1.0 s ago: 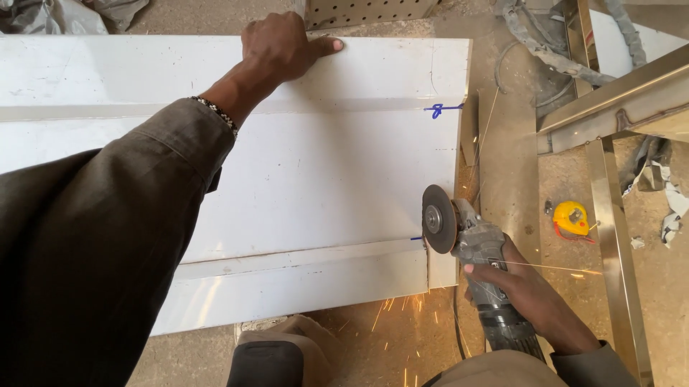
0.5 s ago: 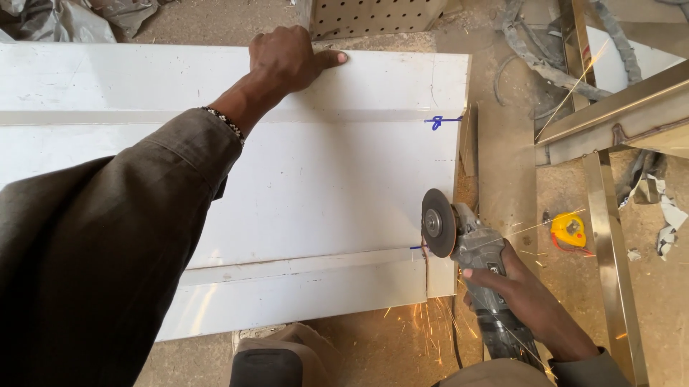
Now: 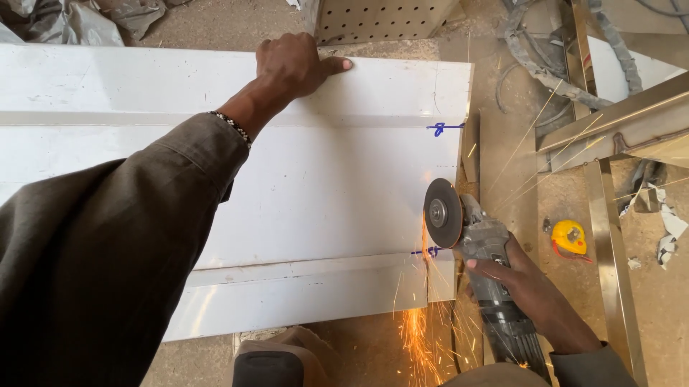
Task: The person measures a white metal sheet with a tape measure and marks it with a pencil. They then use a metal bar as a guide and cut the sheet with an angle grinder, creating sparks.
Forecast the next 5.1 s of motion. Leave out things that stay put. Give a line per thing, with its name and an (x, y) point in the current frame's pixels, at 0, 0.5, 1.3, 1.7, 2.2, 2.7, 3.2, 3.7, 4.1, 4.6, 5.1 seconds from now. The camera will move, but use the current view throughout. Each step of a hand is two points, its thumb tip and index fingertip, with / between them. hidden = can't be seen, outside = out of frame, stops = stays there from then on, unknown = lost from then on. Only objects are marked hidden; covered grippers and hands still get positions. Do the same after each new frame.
gray angle grinder: (486, 261) (487, 262) (485, 254) (486, 251) (483, 253) (481, 259) (488, 251) (484, 253) (489, 244) (489, 231) (480, 246)
right hand: (474, 259)/(480, 232) (469, 263)/(474, 229) (471, 250)/(478, 227) (471, 243)/(476, 215) (467, 249)/(468, 225) (466, 255)/(473, 232) (471, 243)/(475, 219) (466, 247)/(471, 223) (471, 237)/(482, 212) (470, 223)/(475, 195) (463, 238)/(469, 213)

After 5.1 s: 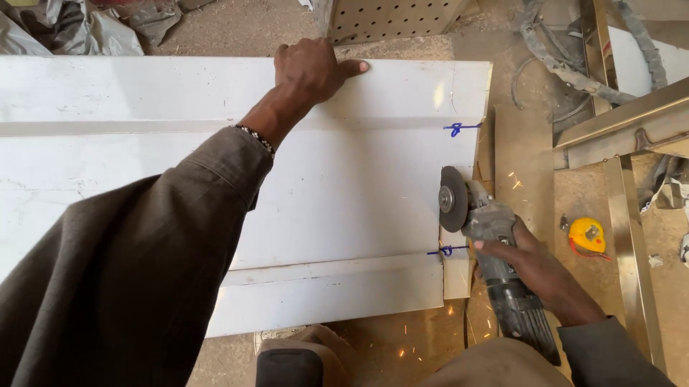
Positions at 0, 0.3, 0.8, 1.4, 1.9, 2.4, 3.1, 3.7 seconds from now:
gray angle grinder: (496, 247) (502, 238) (504, 229) (504, 220) (502, 225) (505, 212) stops
right hand: (479, 240)/(485, 214) (484, 232)/(487, 209) (486, 222)/(493, 202) (487, 211)/(496, 188) (482, 217)/(488, 196) (486, 203)/(500, 182) (481, 204)/(495, 177) (484, 198)/(497, 177)

